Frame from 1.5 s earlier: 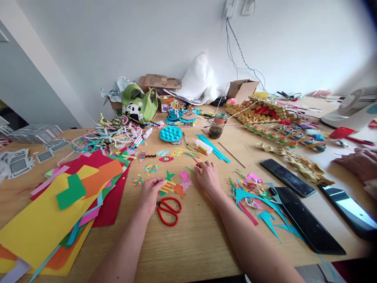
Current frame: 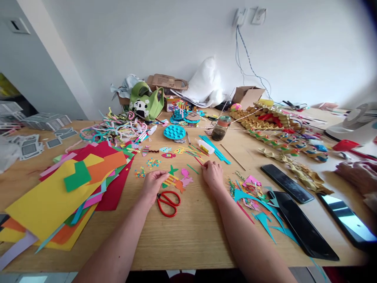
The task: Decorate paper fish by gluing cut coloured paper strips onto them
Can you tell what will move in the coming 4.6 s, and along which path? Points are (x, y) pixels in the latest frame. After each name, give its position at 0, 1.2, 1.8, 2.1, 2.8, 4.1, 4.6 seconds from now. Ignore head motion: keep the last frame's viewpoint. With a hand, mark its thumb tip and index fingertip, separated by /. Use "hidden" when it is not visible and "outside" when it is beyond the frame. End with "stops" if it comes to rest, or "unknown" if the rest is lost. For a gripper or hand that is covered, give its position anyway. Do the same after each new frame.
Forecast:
right hand: (204, 167)/(204, 167) (175, 174)/(178, 180) stops

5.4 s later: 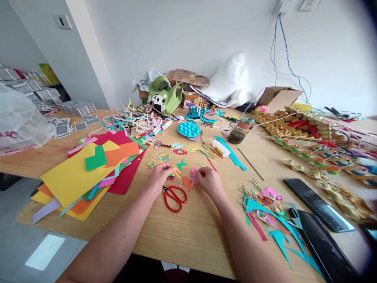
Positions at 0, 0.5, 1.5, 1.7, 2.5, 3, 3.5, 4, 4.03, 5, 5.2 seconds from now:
green paper fish with yellow stripes: (177, 170) (177, 169) (184, 177) (184, 178) (183, 182) (183, 182) (183, 180) (182, 177) (182, 177) (183, 175) (186, 184)
left hand: (178, 168)/(176, 170) (178, 167)/(176, 170) (186, 175)/(184, 176) (186, 176)/(184, 177) (184, 178)/(185, 181) (184, 179)/(185, 182) (183, 177)/(183, 178) (182, 174)/(181, 176) (182, 174)/(181, 175) (184, 173)/(180, 174) (188, 180)/(186, 181)
right hand: (197, 171)/(196, 177) (213, 178)/(215, 183) (190, 173)/(187, 174) (188, 174)/(187, 176) (188, 177)/(187, 179) (189, 177)/(188, 180) (189, 177)/(188, 180) (198, 173)/(198, 177) (200, 174)/(200, 178) (200, 166)/(198, 165) (190, 175)/(188, 174)

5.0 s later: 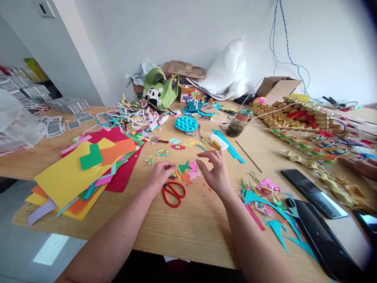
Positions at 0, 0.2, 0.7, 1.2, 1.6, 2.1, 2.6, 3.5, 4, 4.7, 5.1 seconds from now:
green paper fish with yellow stripes: (181, 171) (184, 179) (184, 179) (184, 179) (183, 179) (182, 179) (182, 178) (181, 171) (181, 170) (183, 176) (184, 178)
left hand: (181, 169)/(178, 169) (186, 175)/(184, 176) (186, 176)/(185, 177) (184, 175)/(185, 177) (182, 175)/(183, 178) (182, 173)/(183, 176) (183, 173)/(182, 175) (178, 168)/(178, 170) (180, 169)/(178, 170) (182, 174)/(184, 175) (184, 176)/(184, 179)
right hand: (198, 161)/(195, 160) (187, 170)/(186, 170) (187, 172)/(188, 176) (187, 172)/(186, 174) (186, 172)/(185, 176) (186, 173)/(184, 177) (187, 172)/(183, 176) (195, 166)/(194, 171) (203, 179)/(201, 183) (184, 171)/(180, 172) (184, 172)/(183, 176)

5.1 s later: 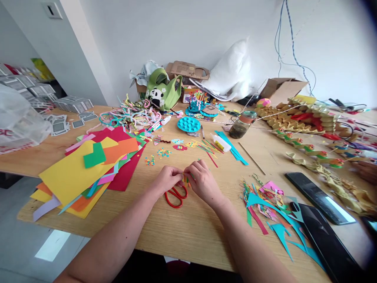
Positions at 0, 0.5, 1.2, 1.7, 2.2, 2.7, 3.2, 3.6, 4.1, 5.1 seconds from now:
green paper fish with yellow stripes: (186, 178) (186, 178) (186, 177) (185, 177) (186, 169) (185, 168) (183, 169) (184, 170) stops
left hand: (186, 176)/(186, 180) (185, 176)/(186, 179) (186, 175)/(184, 175) (186, 176)/(184, 177) (185, 171)/(182, 171) (183, 169)/(181, 169) (181, 171)/(183, 172) (182, 171)/(183, 174) stops
right hand: (186, 172)/(185, 176) (187, 174)/(185, 177) (188, 171)/(186, 174) (186, 173)/(188, 176) (186, 168)/(190, 172) (191, 167)/(189, 170) (186, 170)/(183, 172) (187, 171)/(184, 174) (188, 171)/(185, 175) (189, 174)/(187, 177)

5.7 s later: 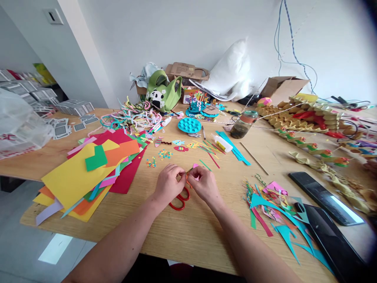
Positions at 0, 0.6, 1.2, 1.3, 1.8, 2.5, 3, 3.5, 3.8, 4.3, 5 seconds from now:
green paper fish with yellow stripes: (187, 173) (187, 174) (187, 174) (187, 174) (187, 174) (178, 167) (180, 168) (183, 168) (185, 177) (190, 179) (189, 175)
left hand: (182, 174)/(185, 176) (180, 175)/(183, 174) (185, 176)/(185, 176) (186, 176)/(185, 176) (186, 176)/(184, 178) (179, 168)/(175, 169) (180, 169)/(176, 168) (184, 170)/(180, 169) (184, 169)/(183, 168) (188, 176)/(187, 174) (185, 175)/(182, 171)
right hand: (191, 177)/(191, 180) (196, 177)/(196, 180) (195, 177)/(195, 180) (195, 177)/(195, 180) (194, 179)/(194, 180) (206, 181)/(206, 183) (206, 192)/(207, 195) (186, 178)/(188, 182) (194, 183)/(196, 185) (201, 182)/(201, 183) (218, 164)/(219, 163)

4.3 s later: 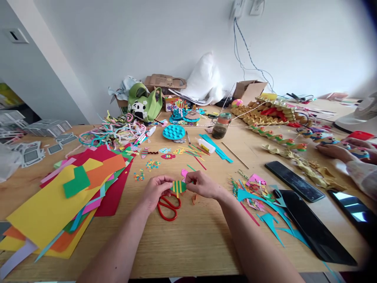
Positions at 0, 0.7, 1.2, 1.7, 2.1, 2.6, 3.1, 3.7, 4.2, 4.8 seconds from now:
green paper fish with yellow stripes: (178, 187) (177, 182) (173, 176) (173, 176) (173, 175) (170, 171) stops
thin red paper strip: hidden hidden hidden hidden hidden (197, 160) (172, 181) (174, 178) stops
left hand: (176, 184)/(175, 182) (172, 184)/(170, 180) (168, 181)/(166, 177) (168, 181)/(166, 177) (168, 181)/(166, 177) (165, 178)/(162, 174) (165, 178)/(164, 174) (165, 178)/(165, 173) (165, 177)/(165, 173) (167, 174)/(162, 174)
right hand: (189, 187)/(189, 188) (204, 166)/(205, 165) (209, 156)/(206, 158) (211, 156)/(209, 157) (212, 157)/(210, 157) (198, 162)/(200, 167) (173, 182)/(177, 186) (179, 179)/(175, 175) (178, 180)/(177, 183) (174, 180)/(176, 181)

